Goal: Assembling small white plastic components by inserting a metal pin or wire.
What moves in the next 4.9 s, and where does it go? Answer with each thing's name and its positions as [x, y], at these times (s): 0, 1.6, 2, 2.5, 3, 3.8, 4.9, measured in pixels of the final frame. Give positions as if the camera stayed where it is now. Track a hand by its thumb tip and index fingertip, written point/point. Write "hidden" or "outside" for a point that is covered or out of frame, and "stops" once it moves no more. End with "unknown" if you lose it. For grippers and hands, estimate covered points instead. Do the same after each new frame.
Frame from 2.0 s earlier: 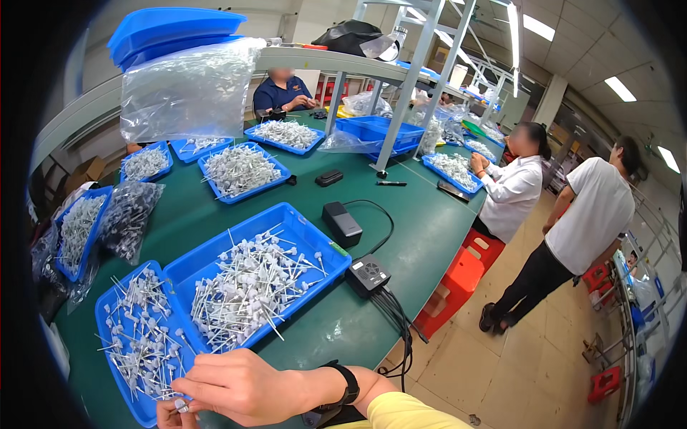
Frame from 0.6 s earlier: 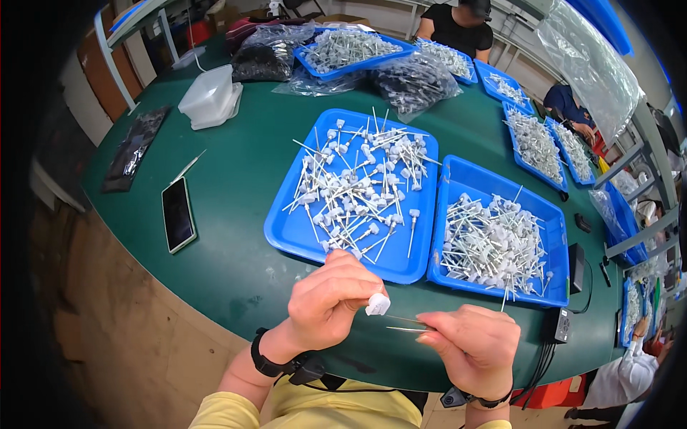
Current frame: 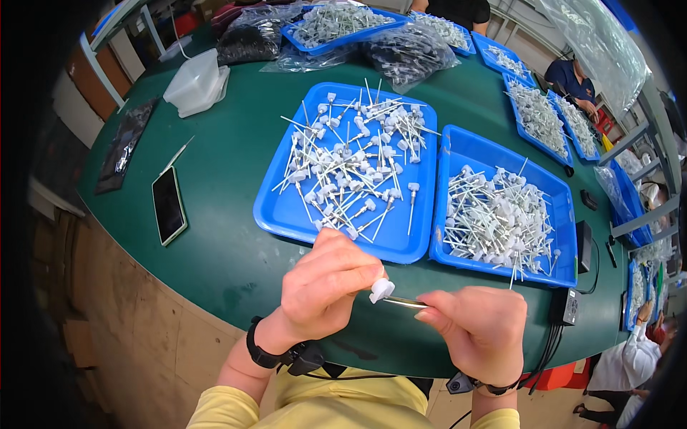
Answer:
metal tweezers: [406, 304] [401, 305] [401, 288] [607, 301] [617, 306] [596, 297] [466, 282]
white plastic component with metal pin: [381, 290] [370, 285] [368, 268] hidden hidden hidden hidden
left hand: [360, 273]/[380, 269] [367, 278]/[366, 272] [364, 266]/[363, 262] [484, 210]/[500, 189] [380, 176]/[379, 166] [341, 135]/[339, 128] [357, 230]/[368, 207]
right hand: [421, 316]/[429, 298] [427, 305]/[430, 293] [435, 299]/[436, 280] [594, 306]/[614, 283] [601, 317]/[624, 296] [577, 314]/[615, 290] [471, 299]/[494, 270]

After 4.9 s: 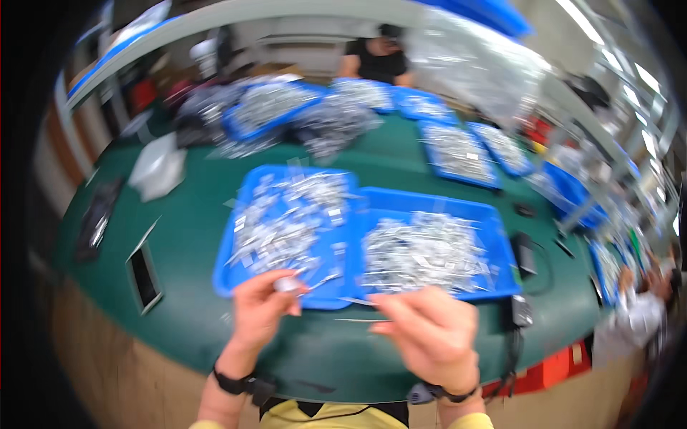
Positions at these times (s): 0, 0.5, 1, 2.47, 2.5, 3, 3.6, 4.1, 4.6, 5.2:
metal tweezers: [363, 311] [332, 329] [328, 333] [332, 342] [332, 342] [330, 340] [330, 343] [329, 342] [329, 339] [319, 318]
white plastic component with metal pin: [287, 285] [295, 318] [304, 328] [310, 333] [310, 333] [312, 333] [312, 336] [309, 334] [310, 332] [303, 309]
left hand: [288, 289]/[292, 270] [297, 318]/[297, 307] [304, 325]/[302, 314] [308, 332]/[311, 323] [308, 332]/[311, 323] [309, 331]/[311, 322] [310, 335]/[312, 326] [309, 336]/[311, 327] [308, 332]/[309, 326] [296, 314]/[305, 305]
right hand: [375, 324]/[380, 297] [346, 336]/[348, 316] [346, 333]/[347, 320] [347, 350]/[346, 334] [347, 350]/[346, 334] [342, 346]/[342, 335] [343, 347]/[342, 336] [341, 348]/[340, 336] [341, 346]/[342, 334] [340, 320]/[334, 307]

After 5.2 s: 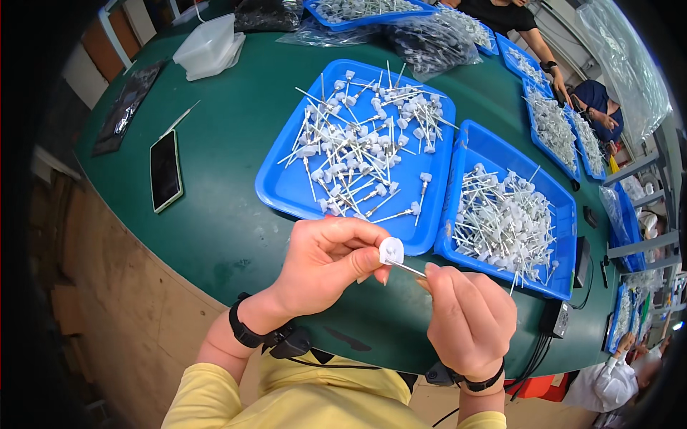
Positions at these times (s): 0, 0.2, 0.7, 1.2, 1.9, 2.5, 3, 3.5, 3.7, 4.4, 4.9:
metal tweezers: [411, 270] [409, 271] [409, 268] [419, 259] [411, 293] [412, 284] [410, 285] [414, 282] [410, 283] [416, 291] [413, 297]
white plastic component with metal pin: [391, 251] [391, 252] [394, 247] [380, 228] [389, 280] [391, 272] [392, 272] [385, 261] [389, 267] stops
left hand: [381, 254]/[394, 245] [382, 256]/[394, 248] [388, 255]/[396, 248] [372, 231]/[386, 222] [391, 272]/[392, 268] [386, 269]/[392, 267] [389, 270]/[395, 264] [383, 260]/[394, 257] [382, 259]/[391, 259] [370, 256]/[391, 253] [385, 260]/[381, 254]
right hand: [434, 279]/[440, 263] [440, 280]/[437, 265] [440, 286]/[437, 266] [447, 278]/[446, 255] [426, 304]/[431, 284] [428, 290]/[431, 272] [441, 293]/[436, 271] [437, 285]/[438, 267] [432, 285]/[433, 268] [420, 307]/[428, 281] [422, 313]/[430, 292]

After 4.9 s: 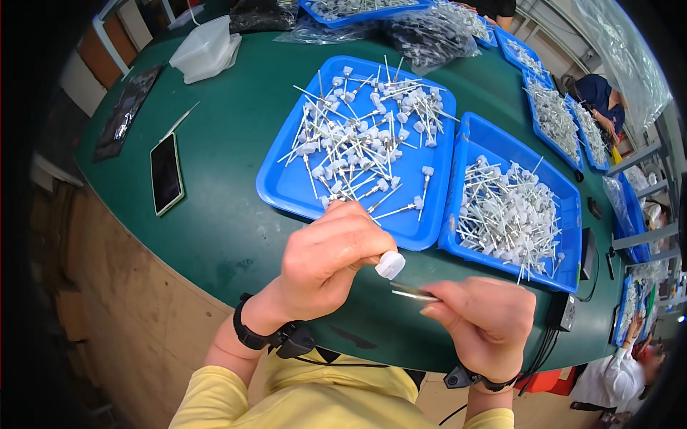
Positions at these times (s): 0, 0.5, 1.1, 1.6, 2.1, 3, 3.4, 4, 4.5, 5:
metal tweezers: [416, 293] [410, 282] [406, 276] [408, 265] [423, 274] [503, 328] [611, 252] hidden hidden hidden
white plastic component with metal pin: [390, 265] [387, 261] [386, 256] [387, 244] [374, 241] hidden hidden hidden hidden hidden
left hand: [387, 255]/[383, 250] [384, 251]/[383, 247] [383, 245]/[384, 241] [387, 245]/[395, 251] [373, 239]/[386, 234] [468, 215]/[474, 202] [488, 216]/[509, 199] [492, 227]/[509, 206] [395, 140]/[409, 109] [362, 144]/[360, 137]
right hand: [426, 309]/[433, 287] [417, 299]/[423, 281] [412, 292]/[416, 275] [444, 281]/[438, 259] [451, 280]/[450, 261] [510, 321]/[551, 307] [587, 256]/[605, 238] [516, 224]/[532, 201] [507, 236]/[519, 204] [542, 246]/[543, 215]

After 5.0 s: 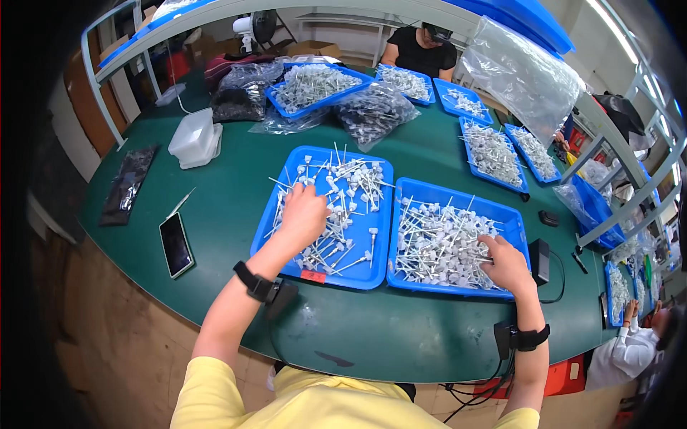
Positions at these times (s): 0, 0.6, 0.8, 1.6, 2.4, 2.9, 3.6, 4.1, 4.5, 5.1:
metal tweezers: hidden hidden [407, 286] [363, 296] [366, 293] [367, 297] [367, 312] [368, 310] [365, 311] [366, 295]
white plastic component with metal pin: hidden [330, 190] [342, 246] [341, 289] [346, 286] [344, 287] [351, 301] [351, 301] [350, 300] [353, 284]
left hand: [322, 217]/[320, 212] [327, 199]/[331, 193] [335, 244]/[341, 237] [336, 287]/[337, 269] [337, 284]/[340, 268] [339, 283]/[342, 267] [349, 301]/[354, 291] [348, 301]/[353, 289] [350, 299]/[352, 288] [347, 286]/[351, 279]
right hand: [485, 267]/[479, 242] [453, 276]/[450, 256] [415, 297]/[415, 272] [381, 299]/[379, 286] [389, 297]/[383, 286] [381, 304]/[384, 288] [377, 323]/[378, 306] [379, 321]/[379, 306] [378, 320]/[377, 307] [382, 304]/[378, 289]

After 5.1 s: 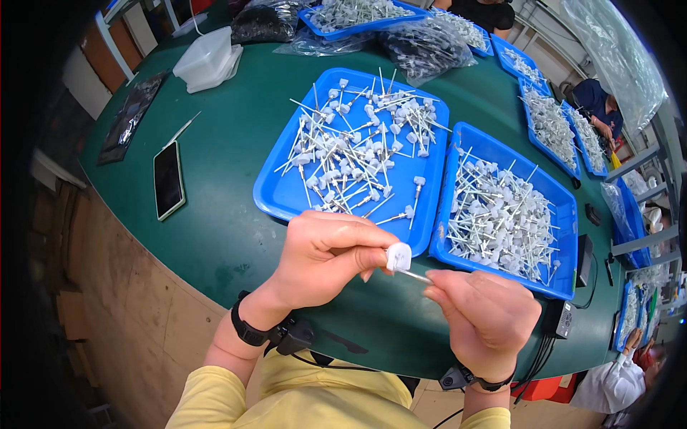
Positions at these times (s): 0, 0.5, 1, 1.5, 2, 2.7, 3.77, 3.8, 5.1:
metal tweezers: [416, 276] [411, 257] [410, 252] [420, 289] [413, 280] [409, 277] [409, 270] [410, 273] [407, 278]
white plastic component with metal pin: [398, 256] [400, 239] [399, 234] [390, 257] [393, 261] [393, 261] [391, 252] [391, 250] [387, 261]
left hand: [390, 258]/[397, 248] [394, 243]/[406, 245] [392, 236]/[405, 239] [388, 254]/[399, 246] [389, 257]/[399, 249] [387, 256]/[400, 250] [384, 248]/[398, 243] [384, 247]/[397, 242] [388, 254]/[386, 247]
right hand: [435, 291]/[438, 272] [438, 281]/[438, 259] [439, 278]/[436, 254] [439, 300]/[443, 279] [441, 291]/[435, 269] [436, 293]/[426, 268] [431, 287]/[433, 261] [428, 290]/[431, 263] [423, 292]/[422, 271]

